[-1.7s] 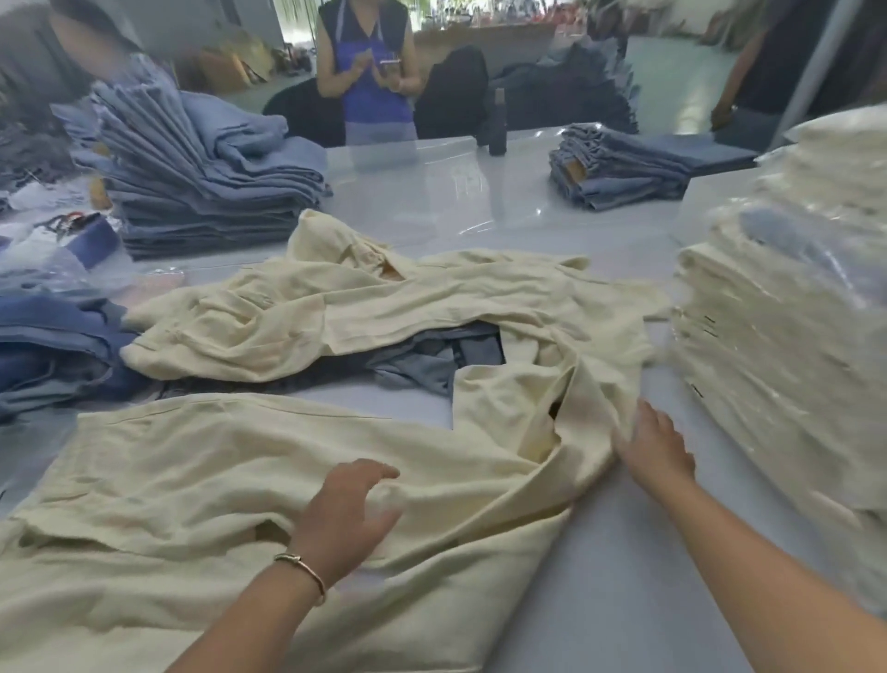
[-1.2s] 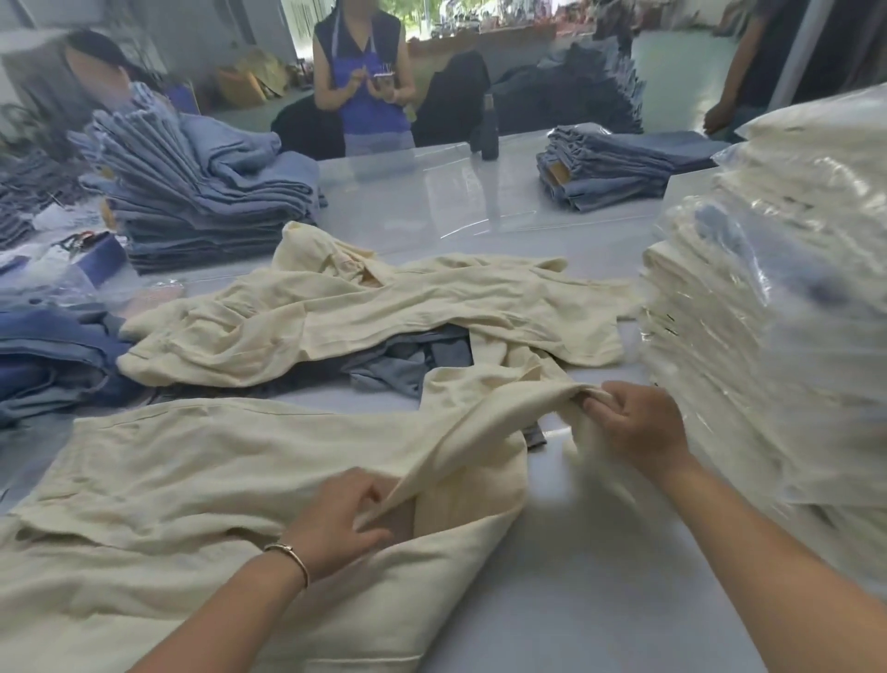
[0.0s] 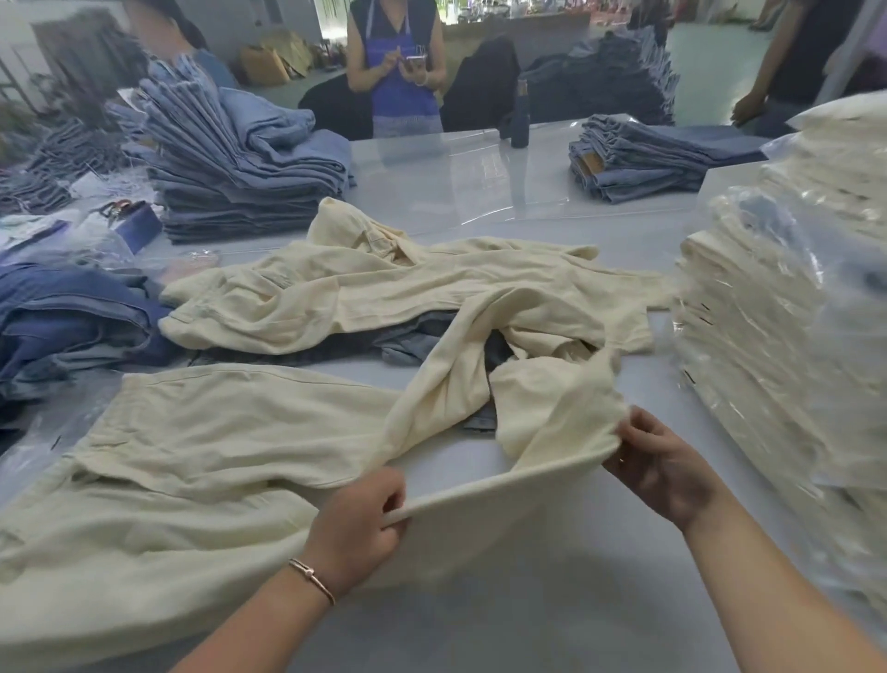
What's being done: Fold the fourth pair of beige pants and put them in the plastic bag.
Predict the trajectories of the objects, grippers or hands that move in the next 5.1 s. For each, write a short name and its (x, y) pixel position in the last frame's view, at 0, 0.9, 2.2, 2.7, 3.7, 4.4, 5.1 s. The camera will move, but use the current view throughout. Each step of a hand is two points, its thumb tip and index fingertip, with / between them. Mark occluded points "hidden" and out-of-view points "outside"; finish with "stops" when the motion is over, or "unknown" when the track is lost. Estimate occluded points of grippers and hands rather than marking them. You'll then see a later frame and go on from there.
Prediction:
beige pants: (291, 493) (307, 490) (293, 539) (327, 500) (395, 473) (350, 505) (346, 523)
left hand: (400, 516)/(392, 513) (293, 525)/(300, 504) (283, 597)/(292, 550) (372, 579)/(361, 550) (375, 459)/(371, 448) (209, 558)/(220, 541) (232, 583)/(227, 527)
right hand: (613, 422)/(620, 422) (616, 435)/(614, 438) (597, 508)/(619, 521) (608, 452)/(641, 443) (589, 534)/(585, 519) (505, 584)/(476, 596) (564, 568)/(600, 520)

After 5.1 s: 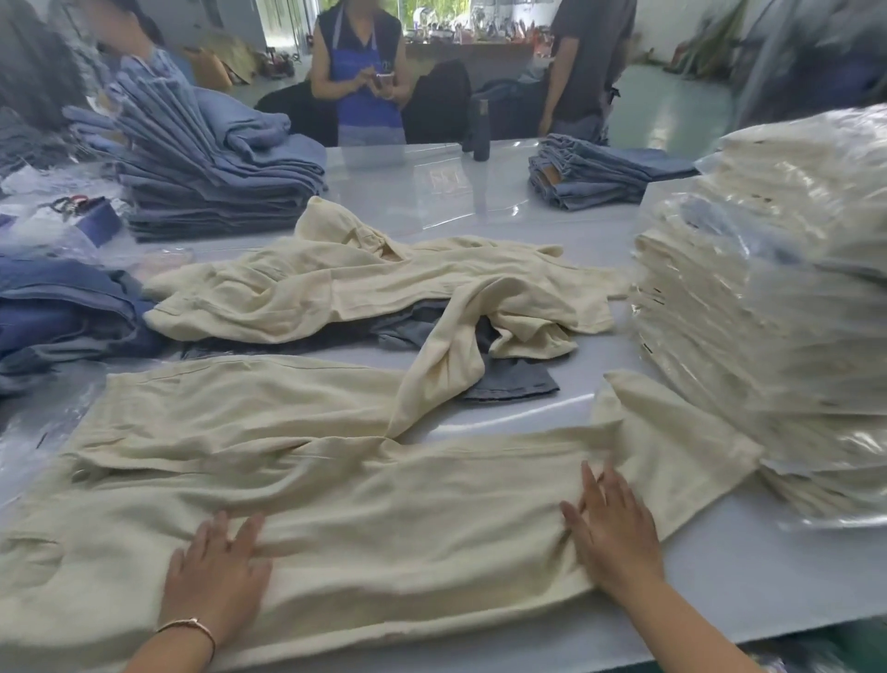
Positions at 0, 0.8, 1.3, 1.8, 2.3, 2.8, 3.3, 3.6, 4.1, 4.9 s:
beige pants: (374, 479) (452, 424) (442, 428) (402, 410) (344, 406) (342, 390) (415, 388) (422, 415) (438, 386) (437, 388)
left hand: (266, 543)/(255, 495) (417, 453)/(405, 443) unknown
right hand: (567, 498)/(591, 459) (587, 439)/(600, 399) (666, 427)/(692, 420) (592, 416)/(602, 380) (519, 362)/(518, 340) (513, 346)/(506, 349) (603, 368)/(600, 356) (599, 344)/(586, 337) (574, 349)/(576, 353) (591, 371)/(605, 355)

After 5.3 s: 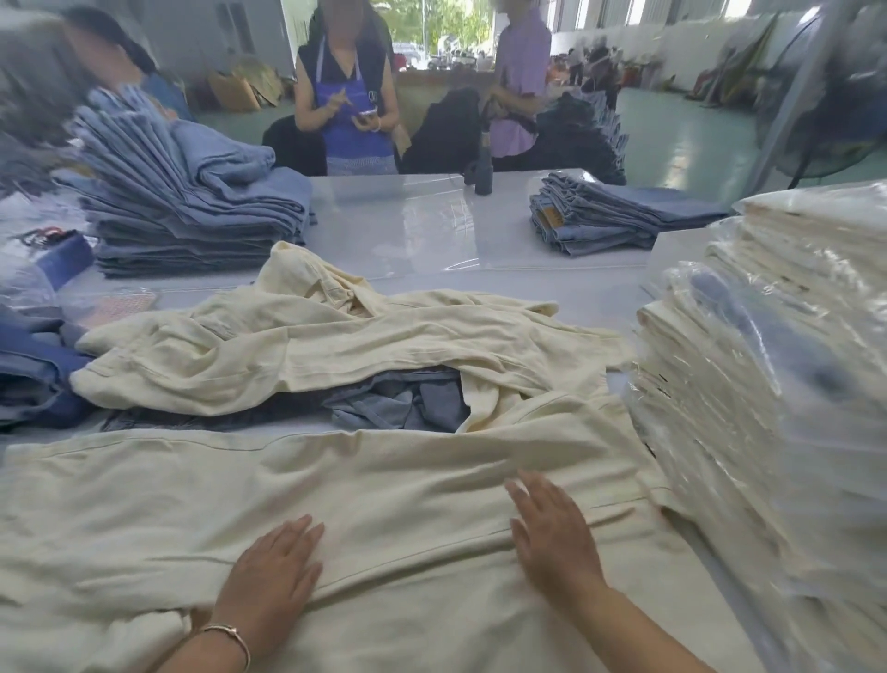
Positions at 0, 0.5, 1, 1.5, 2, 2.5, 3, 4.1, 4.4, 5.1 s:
beige pants: (353, 548) (353, 548) (167, 554) (207, 513) (177, 523) (207, 546) (82, 648) outside outside outside
left hand: (325, 549)/(323, 545) (119, 616)/(134, 609) outside outside (10, 458)/(23, 448) (28, 466)/(23, 457) outside outside outside outside
right hand: (516, 550)/(511, 504) (365, 542)/(362, 498) (141, 561)/(155, 514) (157, 620)/(167, 569) (225, 467)/(236, 429) (263, 451)/(275, 445) (129, 521)/(149, 532) outside outside outside

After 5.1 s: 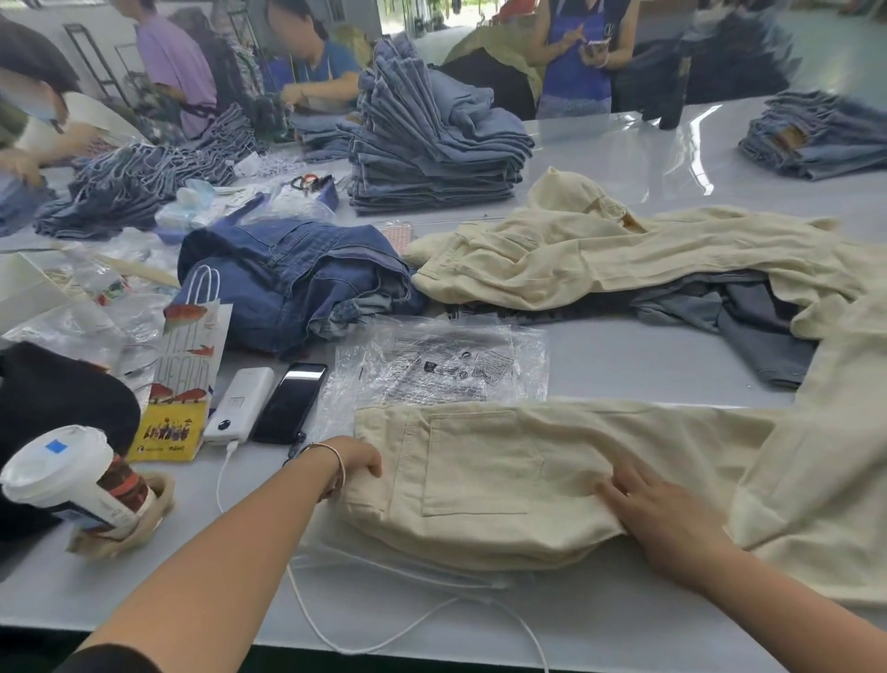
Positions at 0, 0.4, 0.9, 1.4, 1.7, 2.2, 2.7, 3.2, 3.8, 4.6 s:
beige pants: (665, 472) (669, 433) (660, 475) (702, 486) (732, 489) (817, 481) outside outside (874, 469) (797, 456)
left hand: (377, 472)/(363, 462) (347, 378)/(347, 380) (334, 437)/(323, 424) (542, 497)/(507, 497) (621, 410)/(612, 427) (830, 375)/(799, 371) outside outside outside (713, 365)/(704, 371)
right hand: (629, 520)/(588, 473) (672, 466)/(662, 467) (700, 551)/(668, 515) (757, 495)/(758, 481) outside outside outside outside outside outside

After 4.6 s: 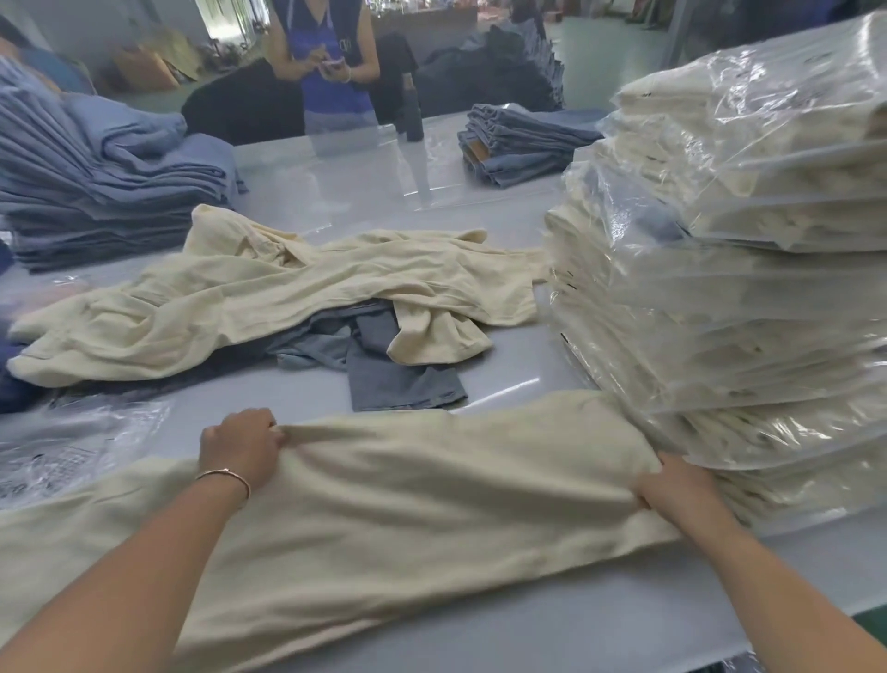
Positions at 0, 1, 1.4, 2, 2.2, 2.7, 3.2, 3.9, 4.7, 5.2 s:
beige pants: (298, 527) (70, 601) (80, 585) (86, 581) (43, 592) (64, 578) (92, 575) (348, 472) (463, 486) (455, 494)
left hand: (279, 425)/(271, 433) (137, 473)/(211, 490) (208, 545)/(197, 525) (212, 503)/(186, 522) (148, 480)/(118, 504) (192, 494)/(151, 485) (203, 473)/(213, 476) (587, 362)/(573, 377) (555, 386)/(546, 353) (535, 364)/(528, 364)
right hand: (632, 494)/(643, 486) (125, 513)/(151, 463) (324, 486)/(352, 439) (204, 650)/(201, 588) (189, 643)/(195, 551) (211, 654)/(190, 600) (253, 616)/(238, 590) (581, 447)/(628, 403) (621, 465)/(631, 476) (626, 472)/(618, 488)

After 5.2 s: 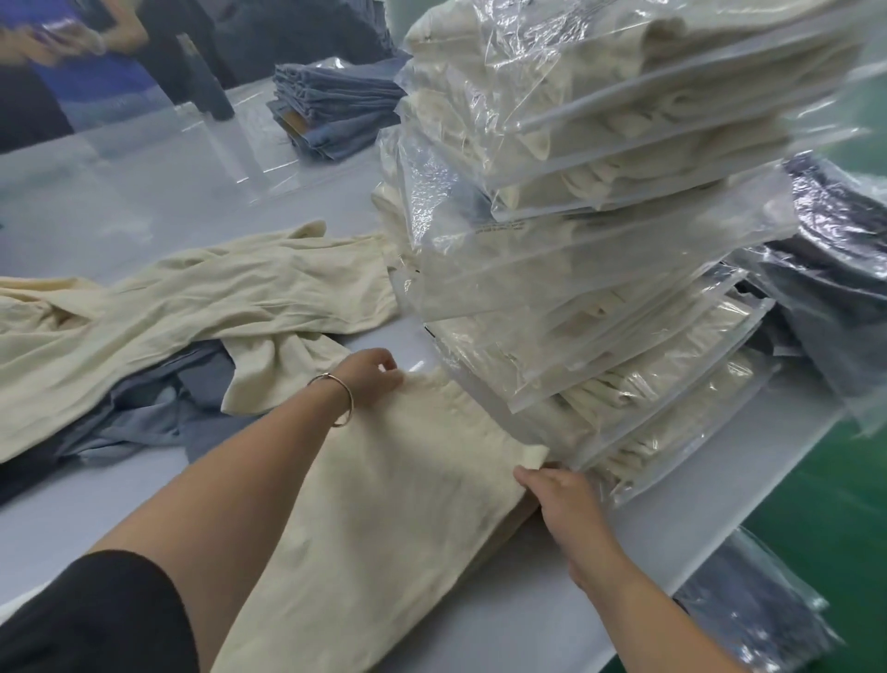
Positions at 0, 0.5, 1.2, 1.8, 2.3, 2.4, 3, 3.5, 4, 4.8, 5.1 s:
beige pants: (340, 562) (351, 549) (219, 618) outside outside outside outside outside outside outside outside
left hand: (402, 371)/(395, 373) (431, 375)/(421, 373) (175, 553)/(158, 516) outside/(51, 638) outside outside outside outside outside outside outside
right hand: (512, 469)/(508, 490) (524, 494)/(548, 483) (543, 448)/(552, 452) (540, 429)/(550, 424) (516, 437)/(541, 426) (528, 431)/(551, 428) (531, 443)/(553, 461) (519, 451)/(546, 443) (518, 448)/(554, 445) (505, 448)/(530, 447) (495, 454)/(515, 451)

